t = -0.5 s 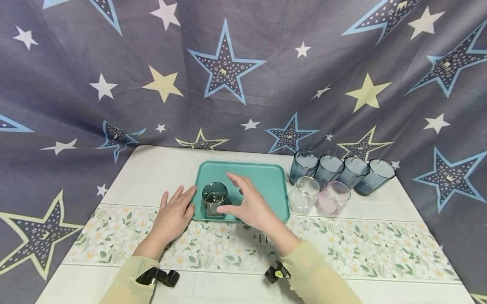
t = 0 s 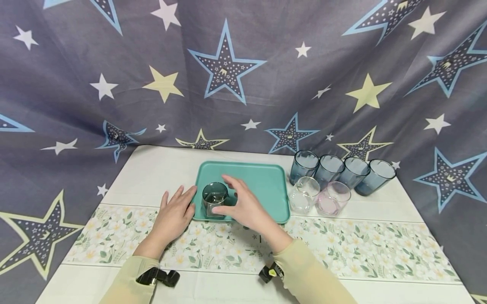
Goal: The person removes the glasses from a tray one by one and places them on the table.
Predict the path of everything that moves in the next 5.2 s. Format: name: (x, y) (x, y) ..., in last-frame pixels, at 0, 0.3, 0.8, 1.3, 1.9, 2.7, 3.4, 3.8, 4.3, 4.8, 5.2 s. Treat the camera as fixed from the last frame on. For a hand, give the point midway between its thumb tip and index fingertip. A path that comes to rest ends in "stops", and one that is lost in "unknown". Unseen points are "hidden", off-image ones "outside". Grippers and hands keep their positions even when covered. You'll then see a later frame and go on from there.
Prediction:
short smoky gray glass: (215, 199) (215, 199) (215, 200) (215, 200) (216, 199) (216, 200) (226, 197) (235, 194) (247, 192) (262, 191) (276, 190)
right hand: (213, 191) (211, 191) (210, 192) (209, 193) (209, 193) (210, 193) (219, 191) (228, 190) (239, 189) (254, 188) (270, 188)

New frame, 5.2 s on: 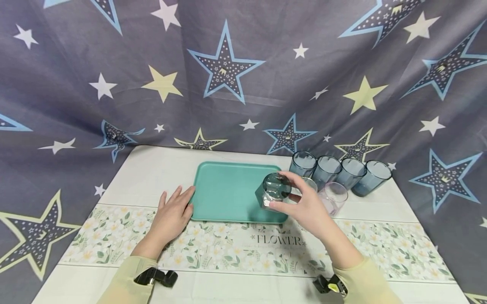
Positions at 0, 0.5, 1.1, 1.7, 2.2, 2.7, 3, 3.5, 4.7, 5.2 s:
short smoky gray glass: (275, 190) (301, 187) (330, 185) (347, 184) (364, 185) (372, 188) (376, 190) (373, 195) (362, 200) (362, 201)
right hand: (269, 188) (294, 183) (327, 178) (345, 177) (359, 177) (370, 179) (373, 181) (371, 186) (360, 193) (360, 194)

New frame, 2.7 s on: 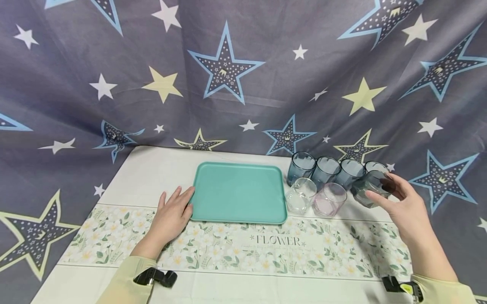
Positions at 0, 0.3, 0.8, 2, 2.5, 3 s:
short smoky gray glass: (371, 188) (375, 190) (372, 195) (361, 201) stops
right hand: (369, 180) (372, 182) (370, 187) (359, 194) (359, 194) unknown

